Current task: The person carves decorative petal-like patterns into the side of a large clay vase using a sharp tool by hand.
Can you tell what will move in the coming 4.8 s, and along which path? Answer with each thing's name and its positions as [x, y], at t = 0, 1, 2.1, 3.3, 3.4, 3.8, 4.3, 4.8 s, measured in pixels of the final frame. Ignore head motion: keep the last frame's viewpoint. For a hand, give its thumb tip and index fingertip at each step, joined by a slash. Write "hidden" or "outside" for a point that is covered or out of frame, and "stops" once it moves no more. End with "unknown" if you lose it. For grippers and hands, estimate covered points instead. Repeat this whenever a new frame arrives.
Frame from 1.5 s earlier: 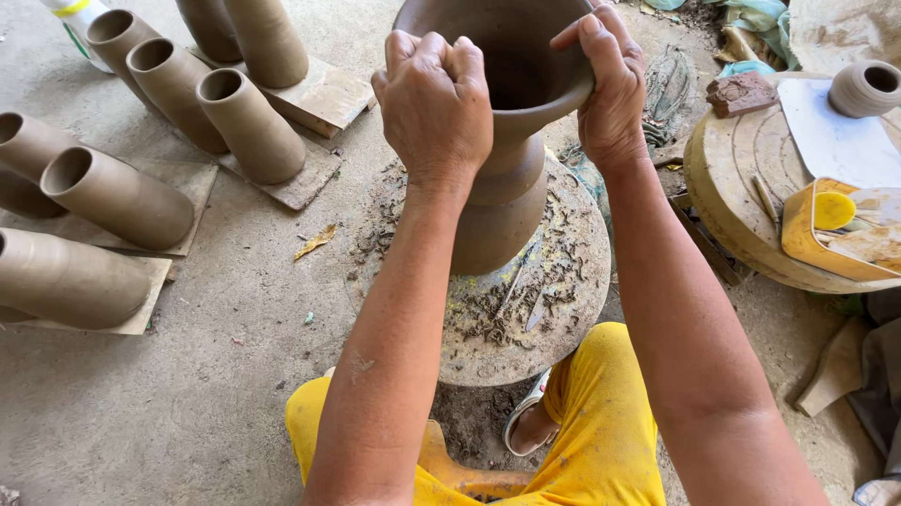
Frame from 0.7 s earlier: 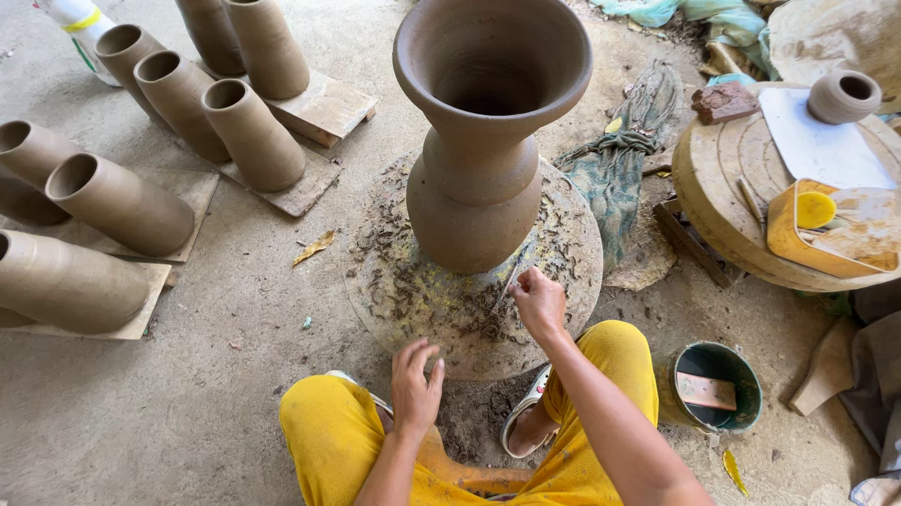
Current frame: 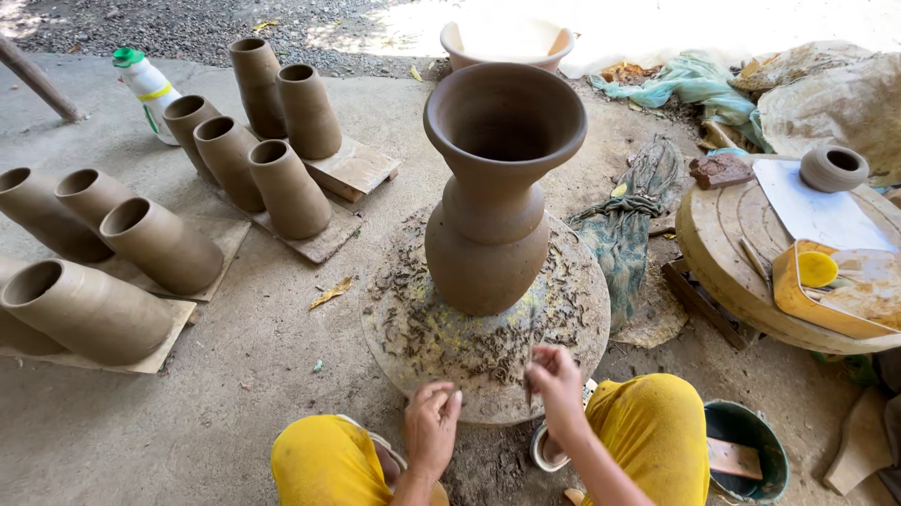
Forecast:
thin carving tool: [531, 368] [487, 357] stops
flat metal scraper blade: hidden [536, 379] [542, 261] [519, 292] [512, 305] [516, 306] [527, 281] [515, 312]
left hand: [460, 398]/[457, 399] [458, 344]/[424, 299] [441, 418]/[417, 354] [421, 402]/[391, 334] [418, 401]/[389, 334] [410, 395]/[379, 334] [405, 390]/[368, 340] [401, 391]/[374, 339]
right hand: [533, 371]/[532, 358] [544, 374]/[530, 362] [539, 277]/[542, 273] [529, 298]/[526, 304] [524, 303]/[522, 309] [526, 305]/[521, 311] [537, 293]/[533, 297] [521, 313]/[517, 314]

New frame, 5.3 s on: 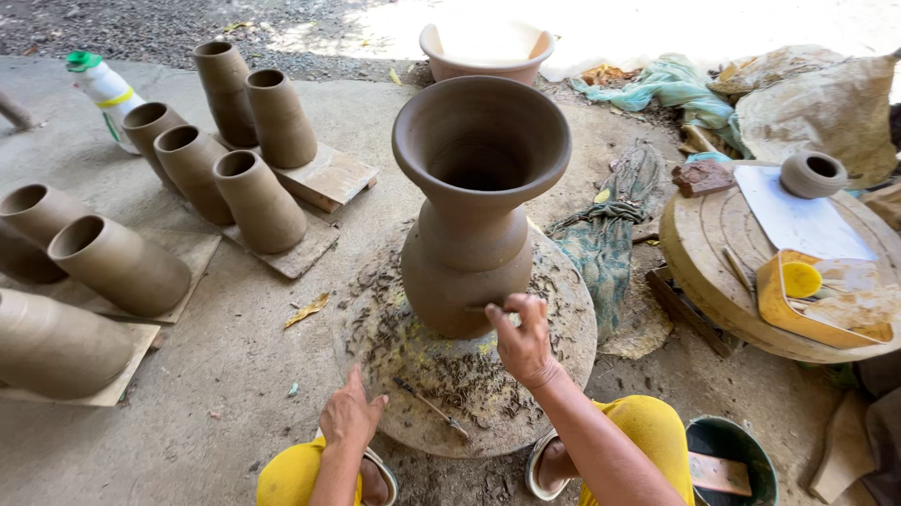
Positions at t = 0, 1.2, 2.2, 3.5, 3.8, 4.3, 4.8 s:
flat metal scraper blade: [481, 309] [466, 300] [480, 290] [521, 294] [518, 300] [532, 287] [534, 310]
left hand: [385, 399]/[352, 364] [389, 391]/[372, 384] [393, 385]/[381, 370] [446, 450]/[407, 419] [448, 454]/[413, 430] [453, 459]/[420, 443] [467, 471]/[444, 442]
right hand: [502, 312]/[494, 307] [490, 298]/[484, 296] [490, 301]/[489, 297] [525, 298]/[529, 295] [522, 302]/[524, 301] [535, 288]/[535, 286] [531, 309]/[541, 303]

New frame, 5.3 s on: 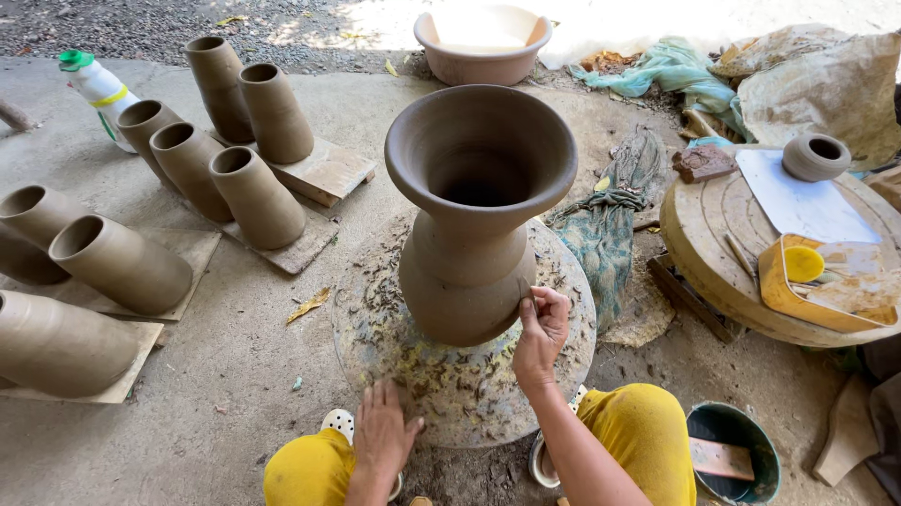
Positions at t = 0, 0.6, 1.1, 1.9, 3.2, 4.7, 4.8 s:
flat metal scraper blade: [525, 290] [530, 288] [537, 290] [541, 292] [524, 333] [450, 315] [460, 303]
left hand: [424, 419]/[387, 376] [445, 441]/[418, 408] [459, 454]/[434, 420] [458, 455]/[444, 425] [423, 426]/[404, 393] [435, 420]/[423, 402] [434, 419]/[422, 401]
right hand: [521, 304]/[526, 300] [526, 299]/[529, 298] [530, 309]/[533, 308] [536, 299]/[540, 286] [534, 303]/[537, 300] [471, 307]/[469, 309] [476, 310]/[470, 305]

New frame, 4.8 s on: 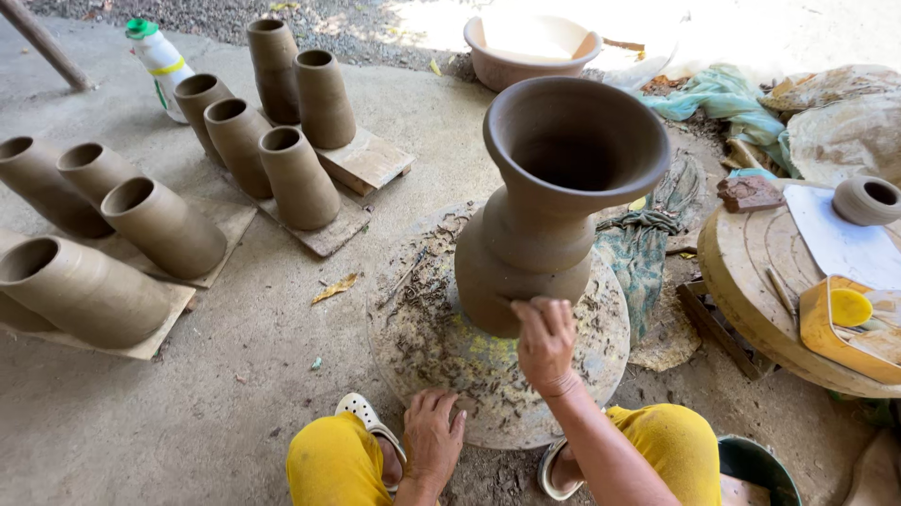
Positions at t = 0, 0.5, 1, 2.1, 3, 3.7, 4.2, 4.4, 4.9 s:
thin carving tool: [401, 280] [401, 280] [401, 280] [401, 280] [401, 280] [506, 390] hidden hidden hidden
flat metal scraper blade: [507, 301] [495, 306] [497, 310] [509, 312] [504, 316] [508, 351] [523, 346] stops
left hand: [463, 413]/[452, 395] [457, 418]/[444, 392] [458, 428]/[444, 400] [463, 420]/[451, 400] [461, 433]/[459, 400] [452, 423]/[449, 410] outside/[488, 494] outside [515, 471]/[513, 471]
right hand: [521, 310]/[516, 304] [509, 322]/[502, 311] [513, 325]/[509, 318] [525, 325]/[513, 314] [512, 328]/[507, 322] [529, 361]/[517, 348] [507, 443]/[505, 430] [541, 448]/[535, 438] outside/[565, 500]

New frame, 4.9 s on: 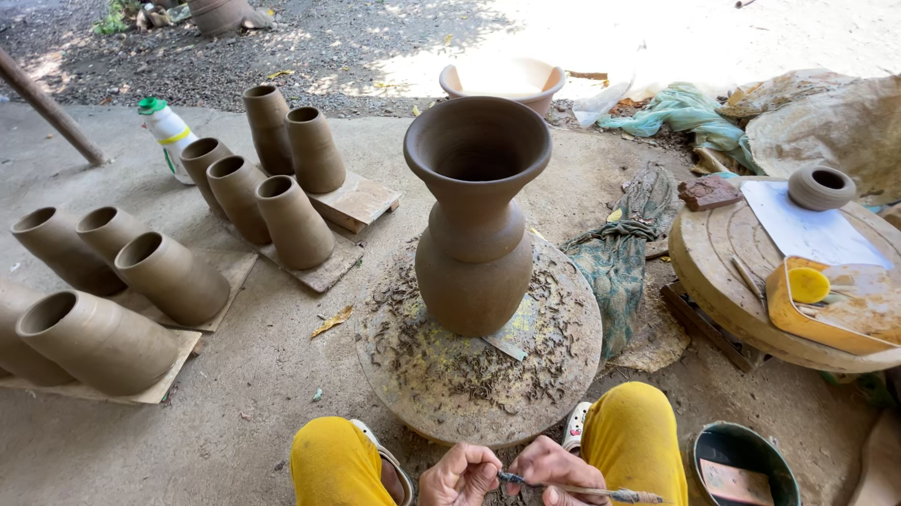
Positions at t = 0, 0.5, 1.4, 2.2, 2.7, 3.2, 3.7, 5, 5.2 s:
large clay vase: [476, 218] [476, 218] [469, 190] [476, 176] [474, 171] [469, 172] [471, 171] [474, 168] [476, 180]
thin carving tool: [577, 489] [593, 385] [512, 154] [502, 125] [488, 130] [473, 128] [476, 116] [487, 102] [491, 90]
left hand: [494, 463]/[493, 463] [523, 282]/[499, 228] [503, 150]/[450, 125] [513, 137]/[480, 119] [521, 133]/[481, 121] [522, 130]/[482, 119] [522, 127]/[481, 120] [527, 165]/[483, 169] [532, 185]/[483, 200]
right hand: [552, 490]/[532, 479] [558, 438]/[545, 425] [513, 276]/[513, 270] [500, 236]/[506, 235] [500, 241]/[503, 240] [495, 244]/[500, 247] [496, 249]/[500, 253] [498, 292]/[502, 293] [498, 307]/[500, 305]

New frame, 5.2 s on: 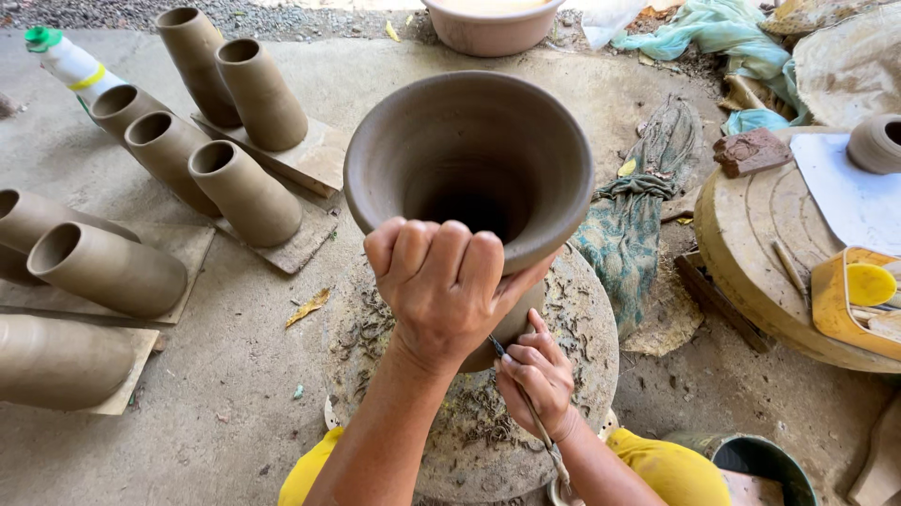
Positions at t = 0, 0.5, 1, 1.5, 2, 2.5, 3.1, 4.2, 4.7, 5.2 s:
large clay vase: [470, 222] [469, 240] [467, 225] [472, 191] [473, 180] [480, 178] stops
thin carving tool: [532, 412] [522, 415] [518, 413] [518, 365] [521, 350] [540, 353] [547, 354] [563, 358] [568, 362] [571, 367]
left hand: [561, 238]/[482, 272] [551, 259]/[475, 243] [524, 268]/[479, 239] [512, 192]/[385, 132] [510, 173]/[389, 107] [511, 175]/[398, 101] [510, 172]/[401, 93] [508, 177]/[414, 91] stops
right hand: [501, 357]/[505, 360] [494, 361]/[497, 367] [494, 361]/[497, 367] [493, 317]/[497, 319] [498, 304]/[500, 308] [505, 307]/[508, 308] [514, 309]/[518, 314] [524, 310]/[533, 320] [528, 312]/[537, 324] [529, 315]/[540, 328]

